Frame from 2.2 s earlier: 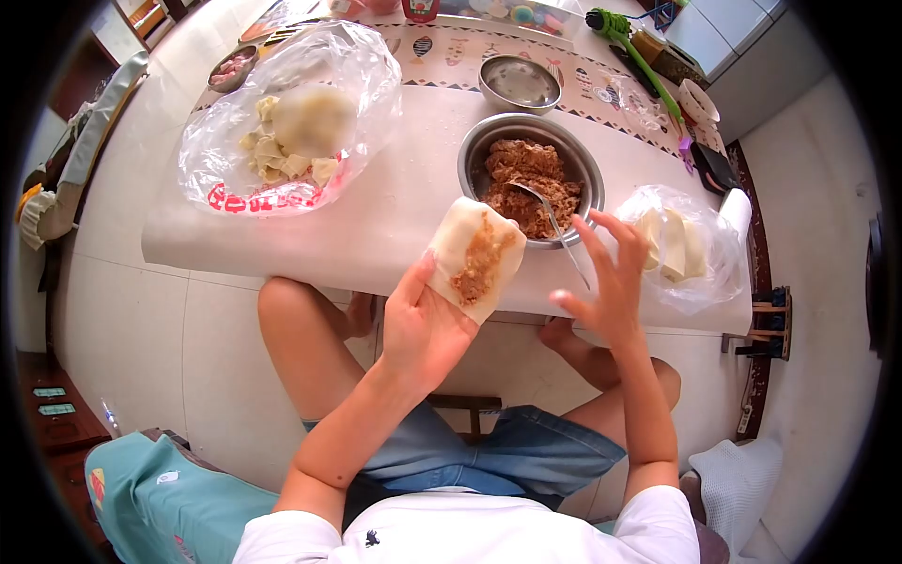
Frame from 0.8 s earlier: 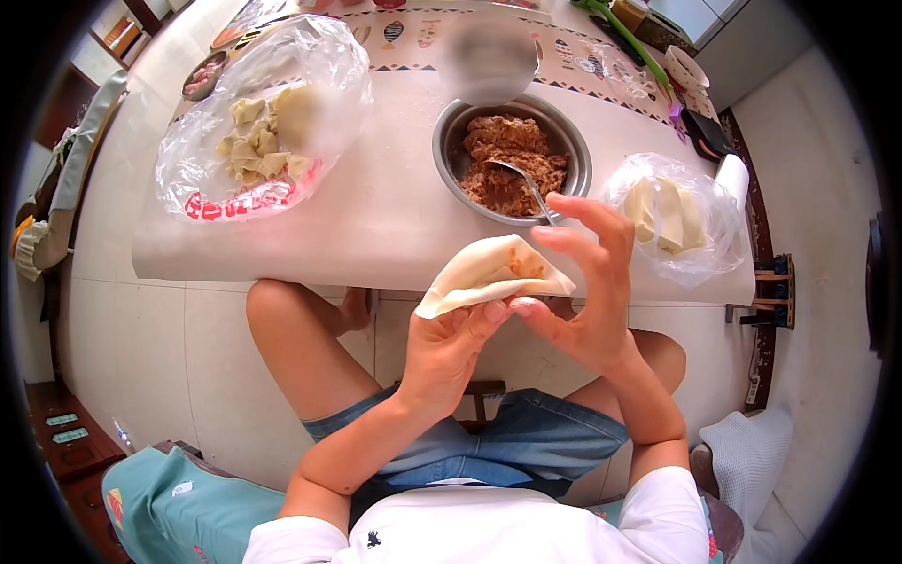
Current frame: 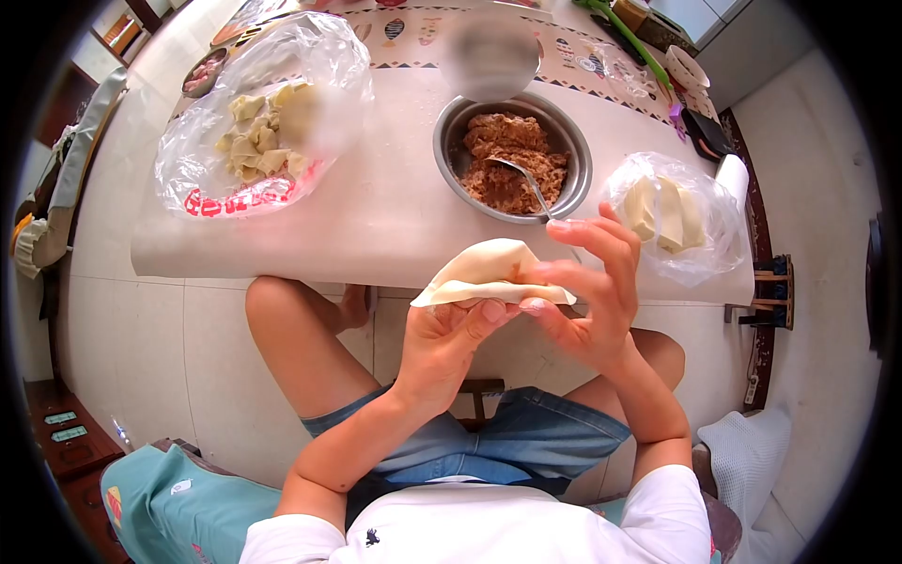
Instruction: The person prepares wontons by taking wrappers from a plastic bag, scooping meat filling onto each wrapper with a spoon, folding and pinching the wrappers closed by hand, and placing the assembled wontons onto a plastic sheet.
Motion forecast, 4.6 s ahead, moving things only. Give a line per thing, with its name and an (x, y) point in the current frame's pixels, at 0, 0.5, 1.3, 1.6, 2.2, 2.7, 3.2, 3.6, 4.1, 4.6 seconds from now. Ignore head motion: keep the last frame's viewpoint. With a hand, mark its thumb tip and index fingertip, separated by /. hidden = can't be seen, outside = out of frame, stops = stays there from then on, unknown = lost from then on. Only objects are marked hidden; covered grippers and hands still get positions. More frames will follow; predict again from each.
wonton wrapper with meat filling: (488, 276) (479, 272) (477, 266) (498, 271) (501, 280) (447, 222) (517, 255) (519, 187) (286, 76) (286, 76)
left hand: (496, 301)/(503, 256) (487, 283)/(498, 262) (491, 278)/(491, 250) (485, 278)/(509, 260) (489, 301)/(483, 250) (376, 227)/(387, 175) (461, 456)/(487, 367) (447, 194)/(434, 112) (489, 257)/(524, 210) (541, 233)/(559, 224)
right hand: (521, 305)/(526, 282) (526, 315)/(509, 315) (506, 306)/(540, 269) (514, 333)/(504, 328) (526, 233)/(528, 184) (472, 67)/(473, 44) (525, 433)/(535, 450) (474, 156)/(453, 117) (251, 37)/(232, 28) (668, 214)/(679, 206)

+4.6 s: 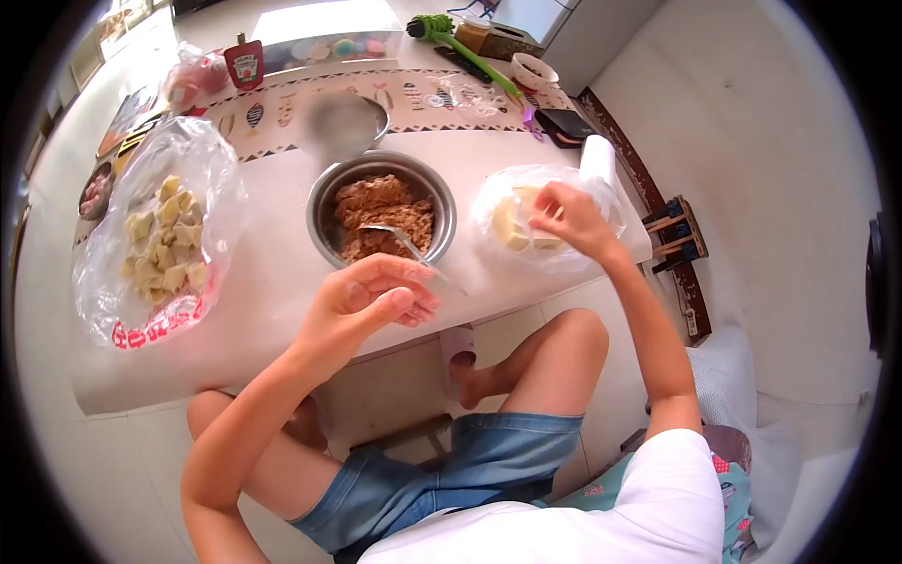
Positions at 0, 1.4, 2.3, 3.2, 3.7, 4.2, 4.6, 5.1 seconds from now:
wonton wrapper with meat filling: hidden (373, 341) (280, 262) (288, 270) (272, 275) (289, 281) (273, 274) (286, 283)
metal spoon: (404, 244) (404, 244) (388, 234) (402, 212) (396, 234) (337, 299) (324, 256) (324, 237)
left hand: (410, 291)/(426, 275) (320, 332)/(377, 309) (254, 245)/(287, 218) (257, 257)/(285, 237) (245, 263)/(267, 241) (244, 272)/(285, 248) (232, 276)/(272, 247) (243, 278)/(282, 250)
right hand: (535, 219)/(544, 207) (399, 307)/(396, 303) (437, 261)/(408, 247) (463, 185)/(436, 205) (447, 204)/(423, 221) (404, 340)/(383, 324) (406, 285)/(392, 263) (392, 232)/(388, 227)

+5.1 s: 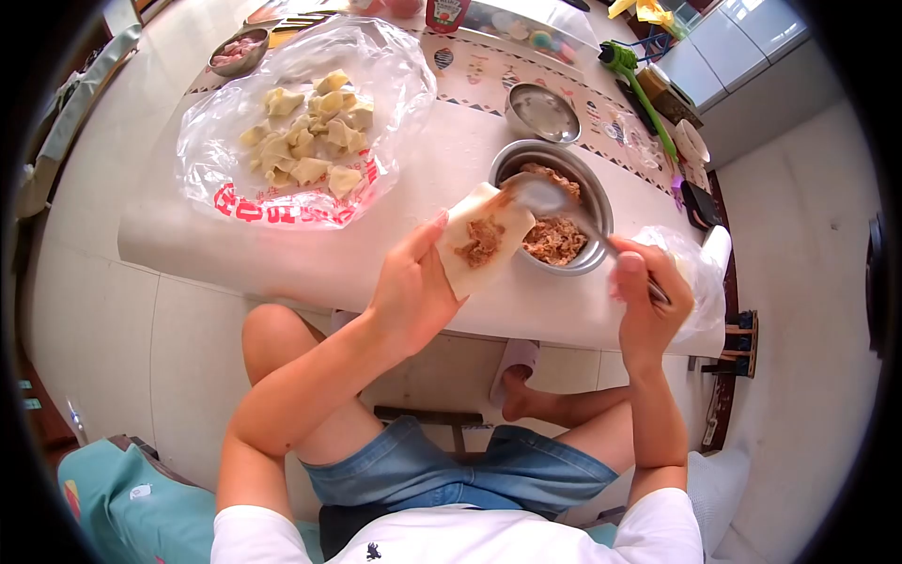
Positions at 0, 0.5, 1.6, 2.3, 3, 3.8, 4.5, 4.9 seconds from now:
wonton wrapper with meat filling: (482, 238) (485, 237) (508, 253) (513, 255) (527, 252) (491, 192) (522, 236) (527, 280)
metal spoon: (581, 223) (581, 222) (568, 239) stops
left hand: (440, 210)/(487, 204) (446, 211)/(490, 202) (463, 223)/(512, 217) (513, 264)/(523, 233) (503, 241)/(535, 248) (478, 201)/(484, 172) (517, 266)/(532, 216) (518, 298)/(535, 260)
right hand: (625, 249)/(612, 240) (613, 262)/(611, 246) (537, 323)/(558, 272) (532, 292)/(554, 281) (545, 294)/(542, 285) (539, 117)/(547, 121) (540, 243)/(553, 217) (549, 271)/(541, 254)

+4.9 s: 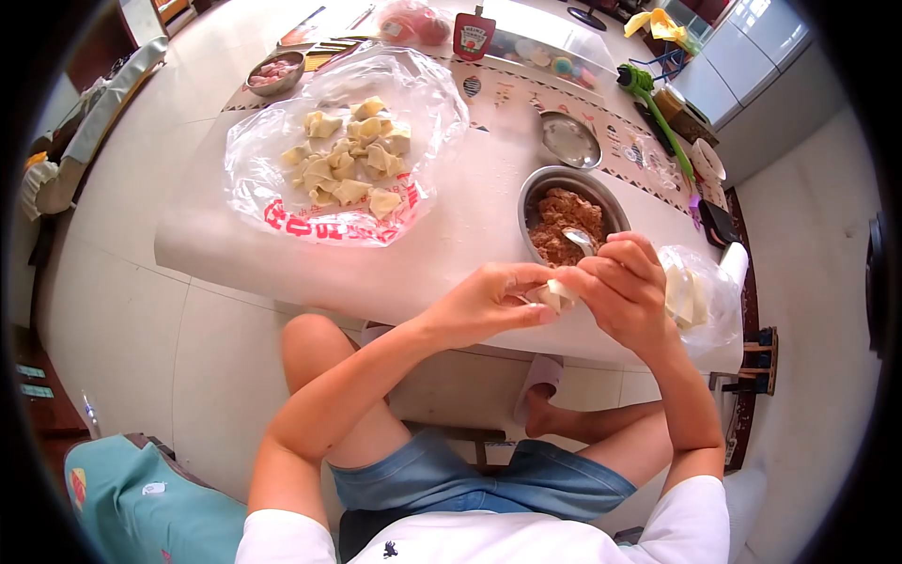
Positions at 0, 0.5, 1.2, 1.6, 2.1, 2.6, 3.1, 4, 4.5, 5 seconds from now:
clear plastic bag of wonton wrappers: (693, 296) (693, 296) (693, 296) (691, 306) (680, 296) stops
left hand: (546, 311)/(560, 277) (530, 222)/(549, 209) (652, 346)/(656, 335) (657, 256)/(646, 250) (656, 234)/(657, 228) (645, 286)/(649, 255) (613, 404)/(618, 388) (582, 352)/(584, 351) (603, 345)/(609, 348) unknown
right hand: (574, 286)/(566, 271) (678, 302)/(681, 296) (677, 313)/(682, 303) (629, 359)/(645, 332) (700, 338)/(702, 332) (705, 324)/(705, 314) (682, 302)/(685, 298) (712, 270)/(707, 272) (678, 293)/(684, 292) (685, 292)/(688, 295)

